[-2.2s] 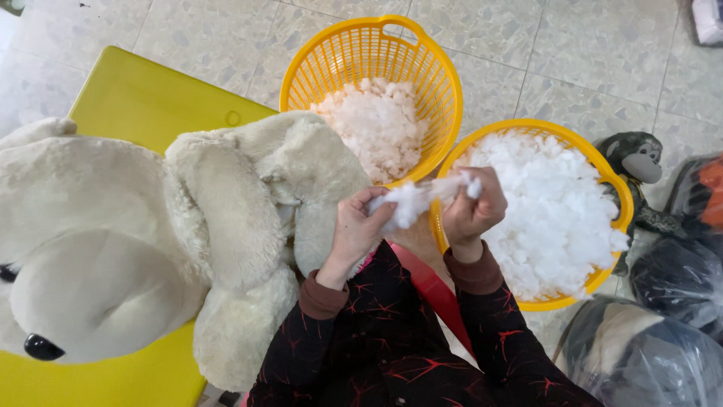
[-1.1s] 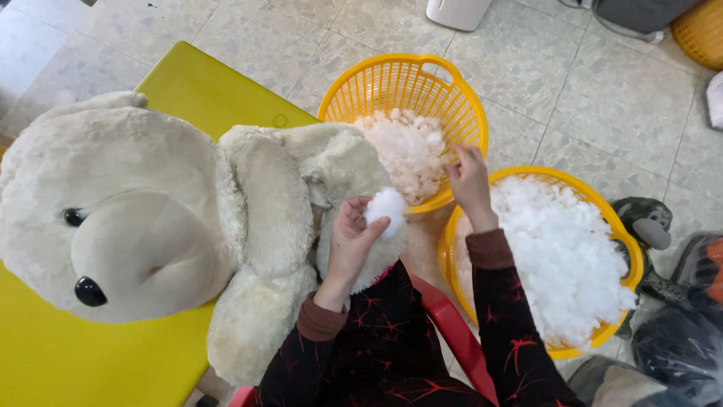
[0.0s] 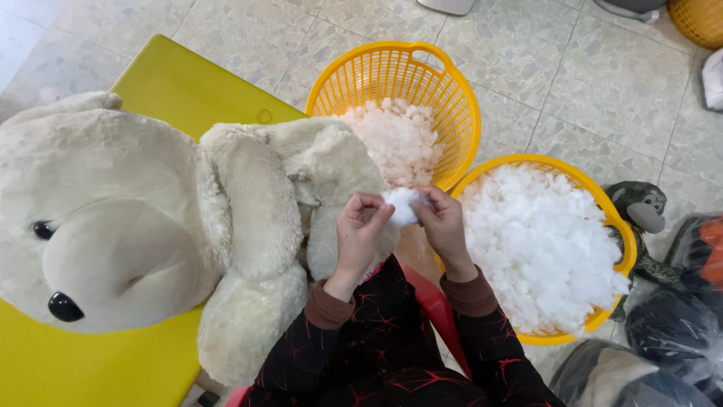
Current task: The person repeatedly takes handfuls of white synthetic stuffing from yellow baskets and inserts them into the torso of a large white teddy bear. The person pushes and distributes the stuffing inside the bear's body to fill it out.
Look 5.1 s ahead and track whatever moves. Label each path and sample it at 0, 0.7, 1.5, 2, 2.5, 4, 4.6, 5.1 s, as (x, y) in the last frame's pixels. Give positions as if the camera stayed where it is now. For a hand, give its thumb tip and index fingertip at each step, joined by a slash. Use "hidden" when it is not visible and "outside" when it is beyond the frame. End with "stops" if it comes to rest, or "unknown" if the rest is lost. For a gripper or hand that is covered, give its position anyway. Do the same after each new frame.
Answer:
large white teddy bear: (201, 220) (201, 220) (201, 220) (201, 220) (189, 227) (164, 252) (158, 243) (162, 252)
clump of white stuffing: (402, 206) (457, 211) (403, 206) (398, 182) hidden hidden hidden hidden
left hand: (390, 206)/(383, 204) (436, 166)/(428, 143) (402, 215)/(402, 208) (399, 187)/(405, 173) (299, 244)/(300, 235) (319, 243)/(320, 219) (223, 269)/(221, 238) (141, 267)/(131, 257)
right hand: (413, 204)/(410, 192) (470, 212)/(469, 206) (445, 170)/(456, 152) (487, 186)/(493, 179) (364, 208)/(354, 198) (384, 171)/(405, 138) (274, 234)/(267, 226) (296, 230)/(288, 222)

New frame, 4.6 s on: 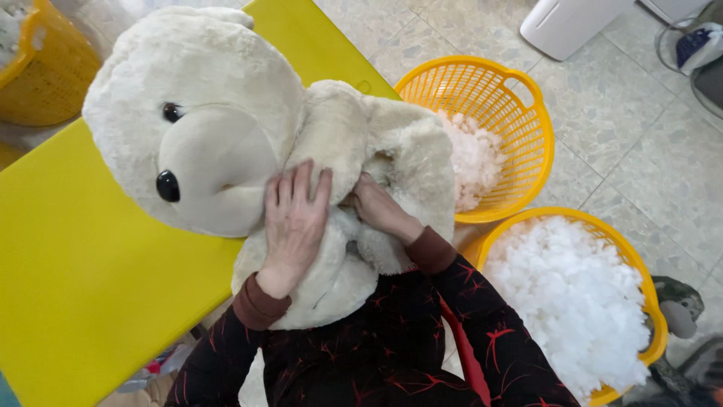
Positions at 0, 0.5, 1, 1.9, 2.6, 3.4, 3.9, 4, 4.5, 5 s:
large white teddy bear: (288, 158) (285, 170) (285, 184) (290, 181) (277, 175) (279, 168) stops
clump of white stuffing: hidden hidden hidden hidden hidden (407, 192) (480, 199) (514, 204) (571, 228) (568, 231)
left hand: (318, 206)/(332, 177) (272, 174)/(272, 160) (259, 171)/(252, 150) (348, 203)/(360, 161) (358, 215)/(367, 179) (372, 204)/(372, 194) (481, 212)/(480, 183) (508, 199)/(519, 183) (541, 191)/(547, 163) (552, 153)/(563, 128)
right hand: (353, 195)/(348, 185) (359, 201)/(353, 191) (366, 199)/(367, 196) (389, 190)/(385, 185) (379, 198)/(377, 191) (413, 189)/(409, 183) (488, 208)/(491, 188) (517, 210)/(524, 196) (573, 230)/(584, 214) (574, 230)/(576, 223)

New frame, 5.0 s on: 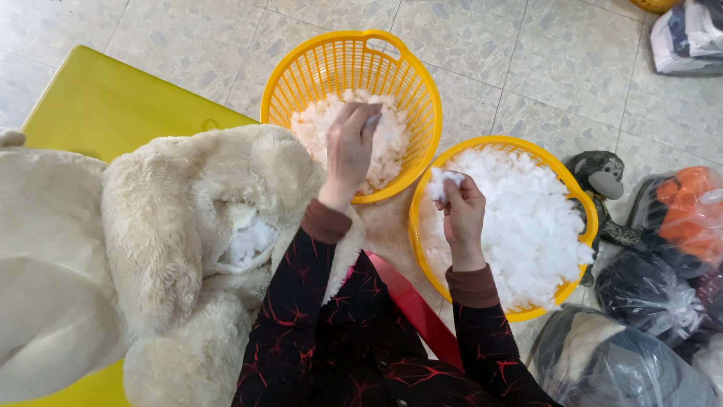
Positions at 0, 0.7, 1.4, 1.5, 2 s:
large white teddy bear: (119, 258) (119, 258) (118, 262) (115, 267) (141, 253)
clump of white stuffing: (442, 184) (450, 132) hidden hidden hidden
left hand: (374, 129)/(368, 103) (356, 126)/(358, 90) (208, 258)/(196, 234) (216, 268)/(203, 246) (227, 270)/(201, 237)
right hand: (446, 181)/(445, 173) (449, 130)/(460, 121) (244, 236)/(232, 228) (251, 231)/(239, 225) (236, 242)/(223, 225)

